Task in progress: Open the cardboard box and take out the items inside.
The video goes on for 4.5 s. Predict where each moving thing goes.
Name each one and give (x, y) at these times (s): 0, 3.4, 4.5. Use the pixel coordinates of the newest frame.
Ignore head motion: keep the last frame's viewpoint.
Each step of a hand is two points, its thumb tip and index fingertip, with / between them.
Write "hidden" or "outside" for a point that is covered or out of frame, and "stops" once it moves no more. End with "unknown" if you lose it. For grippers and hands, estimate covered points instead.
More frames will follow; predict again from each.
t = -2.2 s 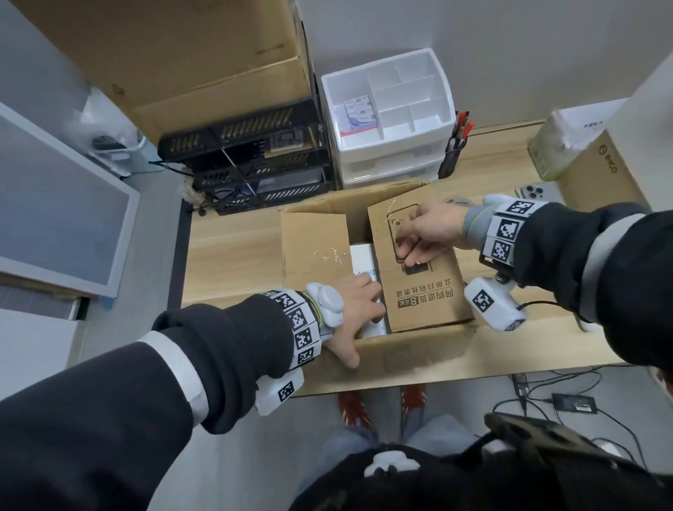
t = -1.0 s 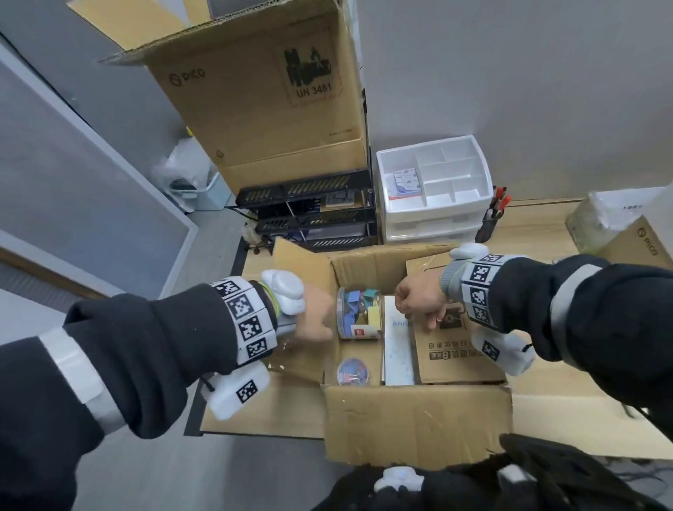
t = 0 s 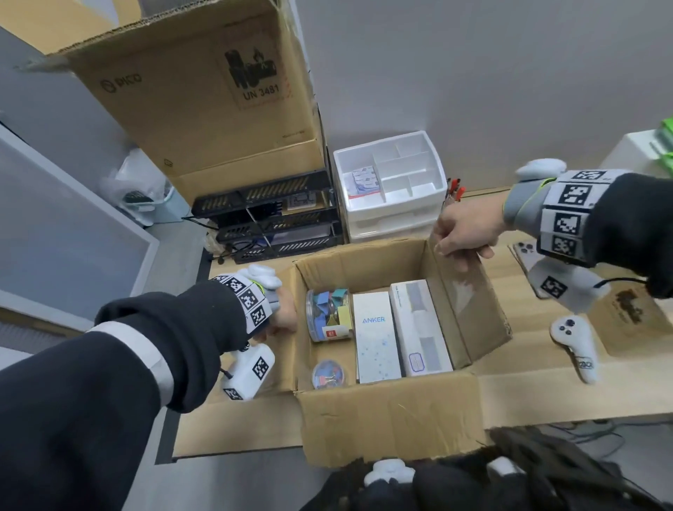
white and blue Anker box: (375, 336) (377, 337) (339, 219)
left hand: (294, 325)/(287, 326) (370, 352)/(348, 352) (317, 232)/(307, 251)
right hand: (437, 248)/(450, 255) (370, 323)/(369, 299) (353, 200)/(356, 203)

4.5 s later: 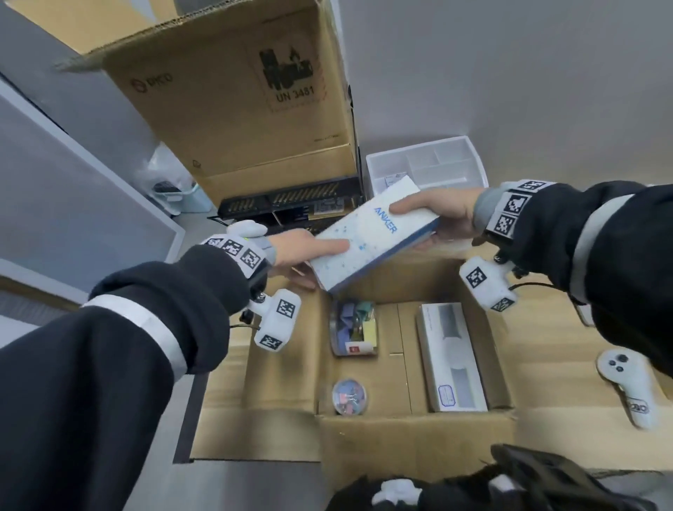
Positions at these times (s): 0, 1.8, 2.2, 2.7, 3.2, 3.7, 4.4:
white and blue Anker box: (372, 234) (315, 262) stops
long white and grey product box: (452, 356) (452, 356) (452, 356) (452, 356) (451, 363) (451, 366) (439, 362)
left hand: (348, 247)/(335, 265) (291, 273)/(287, 277) (280, 257)/(273, 269) (375, 307)/(358, 318) (465, 363)/(429, 369) (470, 393)/(444, 407) (444, 353)/(427, 361)
right hand: (389, 215)/(390, 216) (338, 249)/(347, 245) (334, 223)/(330, 216) (406, 291)/(411, 297) (423, 290)/(428, 298) (406, 317)/(421, 321) (405, 296)/(412, 297)

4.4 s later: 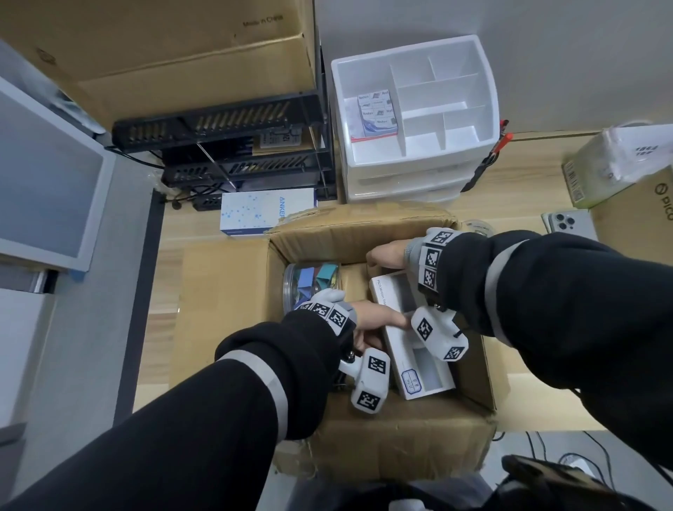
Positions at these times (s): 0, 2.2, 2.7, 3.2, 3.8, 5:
long white and grey product box: (410, 335) (465, 322) (464, 320) (456, 324) (465, 327) (296, 169)
left hand: (418, 331)/(397, 331) (461, 280)/(453, 278) (451, 278)/(442, 277) (484, 283)/(456, 284) (481, 282)/(464, 288) (253, 115)/(247, 132)
right hand: (376, 261)/(385, 259) (467, 292)/(467, 289) unknown

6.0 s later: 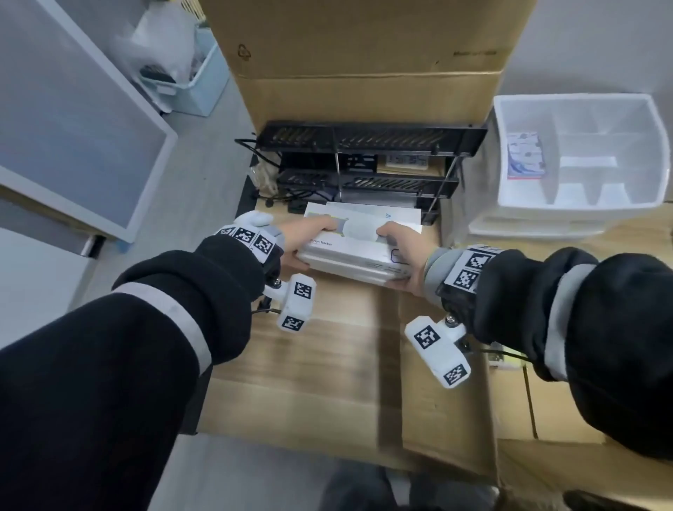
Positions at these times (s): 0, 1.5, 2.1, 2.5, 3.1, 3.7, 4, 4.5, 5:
long white and grey product box: (355, 247) (377, 256) (371, 254) stops
large clear tub of colorful binder clips: (507, 356) (507, 356) (507, 356) (507, 356) (528, 364) (555, 373) (591, 359) (547, 356) (517, 281)
small round tub of colorful clips: (493, 432) (493, 432) (493, 432) (493, 432) (493, 432) (493, 432) (493, 432) (493, 432) (465, 425)
left hand: (336, 226)/(334, 237) (367, 213)/(354, 226) (547, 308)/(541, 312) (502, 334)/(488, 323) (527, 336)/(522, 335) (563, 348)/(532, 322) (638, 364)/(569, 339) (567, 335)/(526, 322) (505, 240)/(502, 262)
right hand: (373, 232)/(373, 242) (442, 203)/(454, 188) (599, 312)/(604, 318) (532, 339)/(523, 341) (551, 373)/(545, 338) (557, 366)/(563, 340) (640, 378)/(571, 337) (559, 432)/(524, 396) (468, 429)/(446, 383)

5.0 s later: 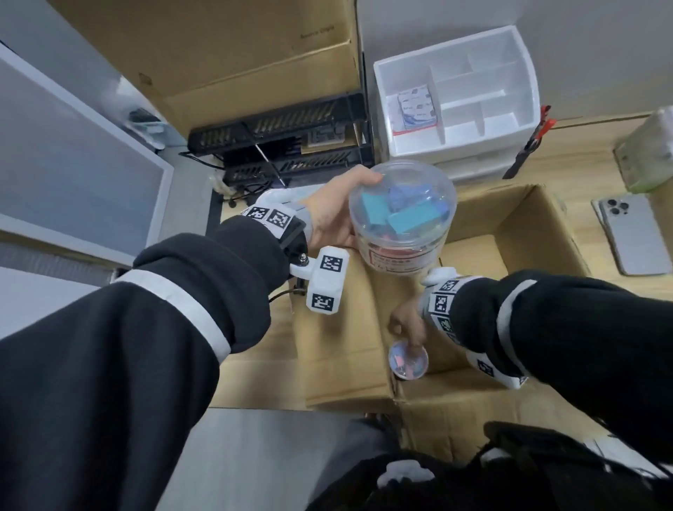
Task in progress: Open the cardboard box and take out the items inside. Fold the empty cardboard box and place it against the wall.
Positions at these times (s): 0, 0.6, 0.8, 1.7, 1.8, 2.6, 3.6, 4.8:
large clear tub of colorful binder clips: (403, 216) (407, 217) (407, 217) (219, 220) (207, 223) (237, 226) (254, 219) (254, 219)
small round tub of colorful clips: (408, 359) (416, 361) (428, 351) (219, 173) (208, 185) (225, 203) (248, 201) (248, 201)
left hand: (379, 182)/(396, 203) (384, 185)/(399, 203) (385, 185)/(402, 203) (201, 195)/(216, 218) (187, 200)/(211, 220) (228, 218)/(240, 228) (238, 242)/(237, 258) (379, 255)/(360, 255)
right hand: (409, 361)/(397, 329) (426, 362)/(414, 342) (431, 350)/(417, 329) (222, 167)/(242, 178) (205, 178)/(226, 185) (212, 207)/(239, 201) (258, 187)/(271, 192) (453, 278)/(459, 283)

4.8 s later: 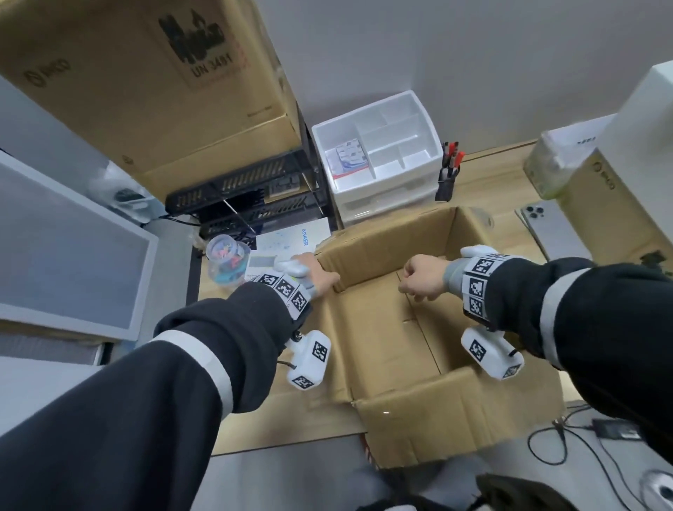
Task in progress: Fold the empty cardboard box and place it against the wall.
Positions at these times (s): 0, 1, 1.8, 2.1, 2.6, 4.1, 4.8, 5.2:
brown cardboard box: (415, 327) (435, 318) (445, 324) (451, 322) (446, 315) (449, 274) (438, 257) (435, 246)
left hand: (337, 275)/(320, 278) (334, 263)/(335, 270) (334, 255)/(339, 261) (333, 250)/(336, 257) (325, 241)/(326, 248) (294, 187)/(297, 200) (303, 180)/(298, 193) (329, 185)/(342, 169)
right hand: (402, 286)/(408, 290) (396, 316)/(403, 312) (394, 308)/(401, 304) (398, 304)/(409, 303) (391, 306)/(400, 296) (422, 258)/(421, 258) (418, 266)/(413, 259) (473, 192)/(444, 183)

